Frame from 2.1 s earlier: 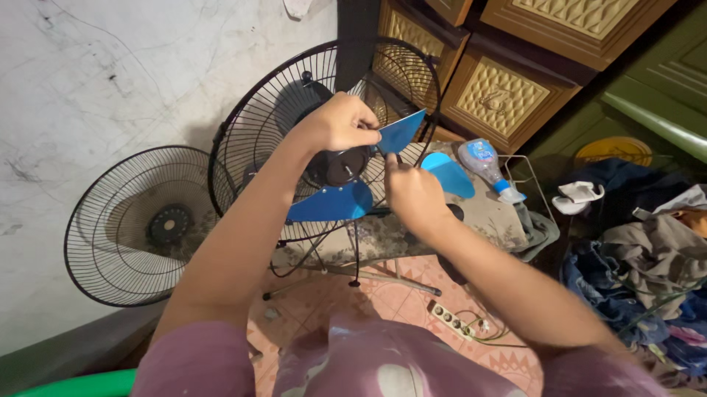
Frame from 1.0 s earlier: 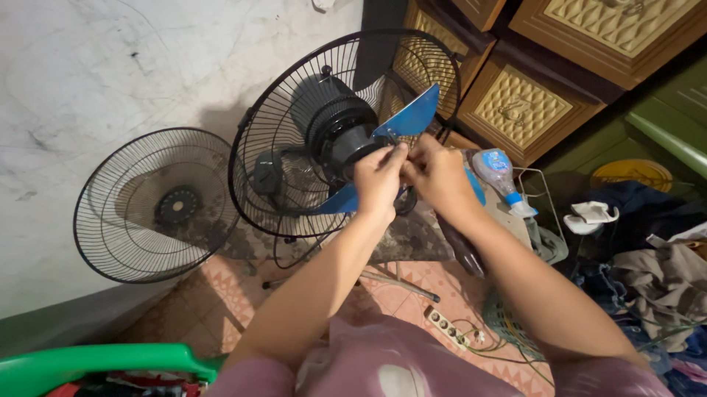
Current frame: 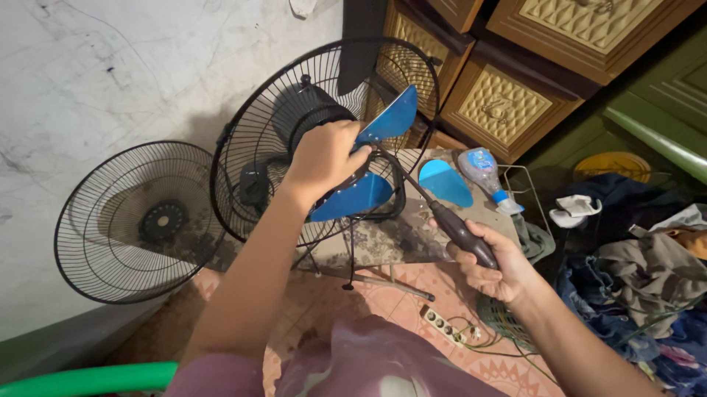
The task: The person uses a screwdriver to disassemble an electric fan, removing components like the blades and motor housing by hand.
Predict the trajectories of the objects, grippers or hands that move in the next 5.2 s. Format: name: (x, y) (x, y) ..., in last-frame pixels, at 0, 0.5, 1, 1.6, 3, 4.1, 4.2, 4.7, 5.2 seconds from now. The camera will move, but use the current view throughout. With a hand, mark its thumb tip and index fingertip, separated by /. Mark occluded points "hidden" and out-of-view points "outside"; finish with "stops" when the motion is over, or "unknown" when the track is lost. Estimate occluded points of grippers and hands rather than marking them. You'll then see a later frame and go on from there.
long screwdriver with dark handle: (437, 210) (435, 206) (439, 197) (441, 194) (438, 184) (380, 128) (376, 130) (416, 165) (420, 219)
left hand: (373, 147)/(363, 130) (366, 147)/(361, 135) (365, 141)/(361, 131) (364, 141)/(359, 131) (356, 139)/(354, 122) (351, 145)/(353, 121) (352, 143)/(354, 119) (355, 142)/(356, 122) (358, 137)/(362, 126)
right hand: (471, 222)/(434, 223) (450, 238)/(455, 204) (459, 217)/(466, 205) (447, 209)/(460, 192) (435, 197)/(454, 186) (362, 132)/(370, 135) (363, 135)/(372, 131) (404, 159)/(401, 156) (421, 229)/(407, 219)

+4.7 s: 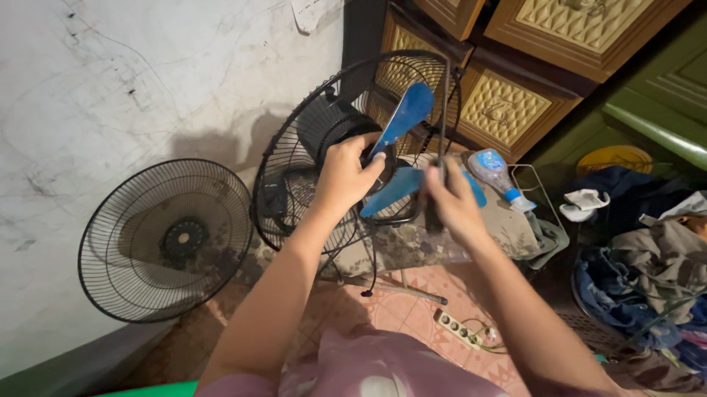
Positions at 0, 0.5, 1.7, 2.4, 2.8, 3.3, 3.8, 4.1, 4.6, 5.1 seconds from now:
long screwdriver with dark handle: (439, 174) (446, 225) (450, 198) (446, 181) (443, 184) (438, 189) (462, 207) (464, 206) (474, 213) (507, 227)
fan rotor with black hub and two blue blades: (379, 165) (378, 165) (380, 164) (376, 161) (361, 173) (361, 173) (359, 169) (360, 173) stops
left hand: (382, 154)/(381, 135) (385, 150)/(388, 139) (388, 151)/(389, 139) (384, 148)/(384, 134) (393, 187)/(380, 181) (415, 166)/(421, 173) (388, 157)/(401, 156) (379, 152)/(395, 149) (389, 148)/(397, 147) (437, 206)/(440, 205)
right hand: (427, 168)/(423, 166) (447, 235)/(432, 226) (455, 209)/(463, 208) (448, 196)/(457, 180) (442, 198)/(447, 179) (444, 214)/(445, 183) (484, 223)/(466, 214) (479, 233)/(482, 206) (491, 240)/(491, 212) (527, 254)/(520, 234)

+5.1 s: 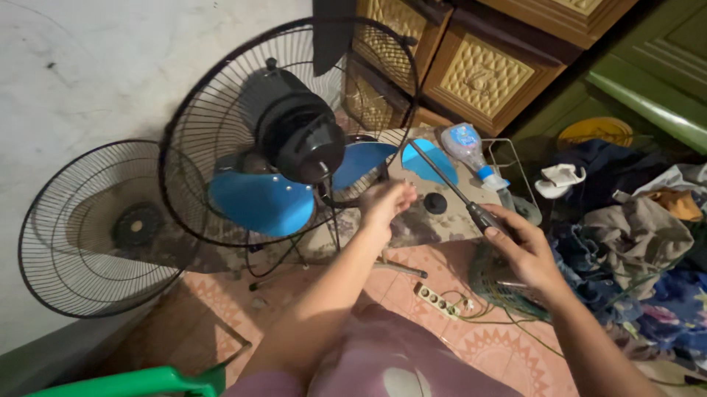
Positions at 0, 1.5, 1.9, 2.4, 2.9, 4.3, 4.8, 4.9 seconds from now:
long screwdriver with dark handle: (472, 207) (410, 233) (409, 229) (412, 218) (405, 214) (407, 195) (409, 190) (414, 187)
fan rotor with black hub and two blue blades: (314, 154) (318, 156) (312, 158) (322, 154) (319, 154) (325, 157) (330, 153) (331, 154)
left hand: (402, 186)/(406, 185) (316, 157)/(302, 125) (293, 182)/(256, 158) (335, 157)/(318, 125) (307, 164)/(292, 138) (314, 135)/(314, 135) (318, 135)/(317, 137) (318, 136)/(317, 140)
right hand: (490, 235)/(484, 214) (429, 250)/(416, 235) (429, 248)/(418, 233) (434, 242)/(422, 224) (428, 240)/(415, 220) (428, 218)/(419, 204) (417, 213)/(434, 185) (441, 200)/(434, 195)

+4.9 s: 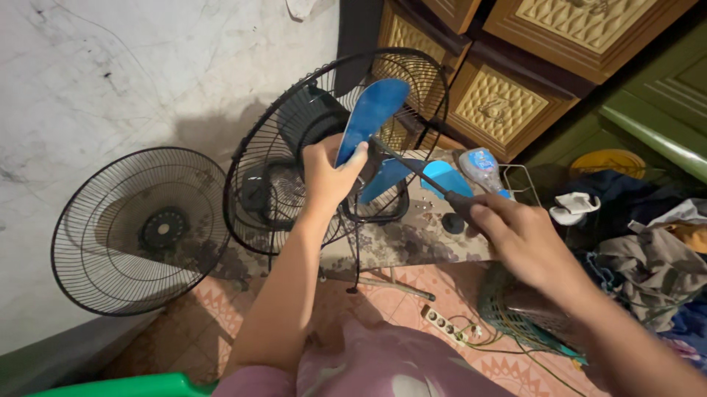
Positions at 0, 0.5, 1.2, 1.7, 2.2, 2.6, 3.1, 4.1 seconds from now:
long screwdriver with dark handle: (451, 197) (451, 191) (452, 186) (451, 189) (453, 181) (453, 178) (450, 175) (451, 191)
left hand: (363, 144)/(360, 148) (362, 138)/(360, 142) (358, 137)/(357, 136) (359, 138)/(357, 138) (356, 137)/(354, 133) (355, 137)/(352, 136) (355, 139)/(354, 139) (363, 142)/(363, 143)
right hand: (479, 212)/(470, 207) (463, 216)/(466, 187) (464, 210)/(477, 182) (457, 216)/(475, 181) (456, 198)/(467, 173) (456, 195)/(473, 166) (457, 193)/(461, 171) (460, 210)/(448, 188)

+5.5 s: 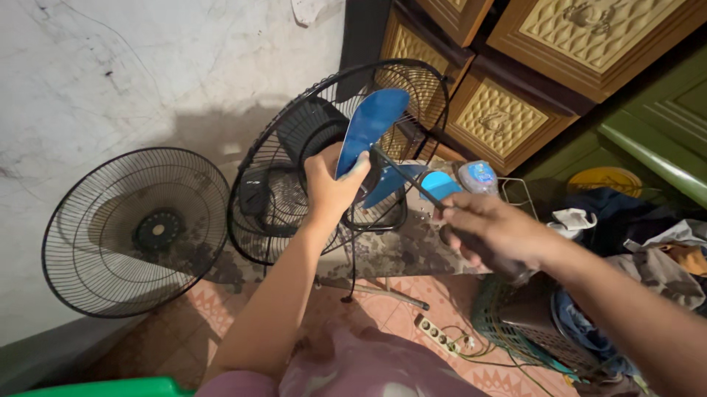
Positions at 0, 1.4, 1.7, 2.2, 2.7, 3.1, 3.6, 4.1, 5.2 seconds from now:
long screwdriver with dark handle: (444, 210) (439, 181) (436, 185) (411, 166) (440, 208) (415, 249) (439, 241) (440, 259) (423, 230)
fan rotor with black hub and two blue blades: (365, 171) (361, 171) (355, 173) (359, 171) (347, 175) (347, 175) (353, 173) (356, 176) (355, 178)
left hand: (364, 154)/(362, 158) (366, 166)/(342, 132) (353, 170)/(322, 144) (358, 158)/(356, 141) (365, 197)/(349, 185) (414, 212)/(419, 202) (384, 180)/(376, 164) (350, 184)/(334, 157) (353, 160)/(350, 152)
right hand: (445, 221)/(438, 223) (460, 208)/(445, 175) (451, 209)/(446, 184) (390, 165)/(390, 164) (443, 204)/(438, 207) (423, 246)/(417, 246) (463, 273)/(439, 266) (465, 284)/(441, 274) (446, 258)/(433, 236)

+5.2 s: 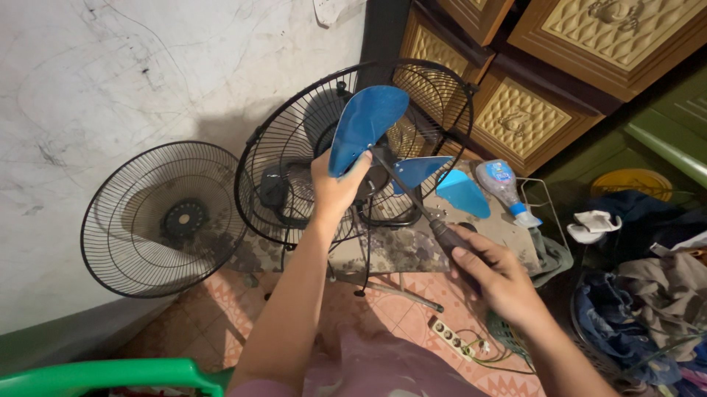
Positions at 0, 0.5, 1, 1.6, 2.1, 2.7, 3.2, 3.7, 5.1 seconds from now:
long screwdriver with dark handle: (436, 225) (441, 224) (441, 217) (445, 216) (434, 226) (422, 144) (392, 135) (380, 149) (444, 229)
black fan body with motor and rear wire guard: (333, 124) (332, 122) (329, 124) (323, 125) (322, 127) (318, 126) (324, 123) (321, 123) (332, 126)
left hand: (367, 154)/(365, 146) (365, 152)/(364, 146) (360, 149)/(359, 144) (360, 153)/(360, 151) (362, 155)/(362, 151) (359, 159)/(360, 158) (360, 156)/(362, 153) (359, 157)/(362, 162) (367, 156)/(368, 148)
right hand: (459, 254)/(446, 232) (458, 247)/(452, 228) (459, 242)/(464, 220) (452, 249)/(470, 225) (445, 253)/(442, 234) (383, 161)/(406, 148) (370, 150)/(387, 136) (370, 156)/(385, 133) (454, 243)/(438, 221)

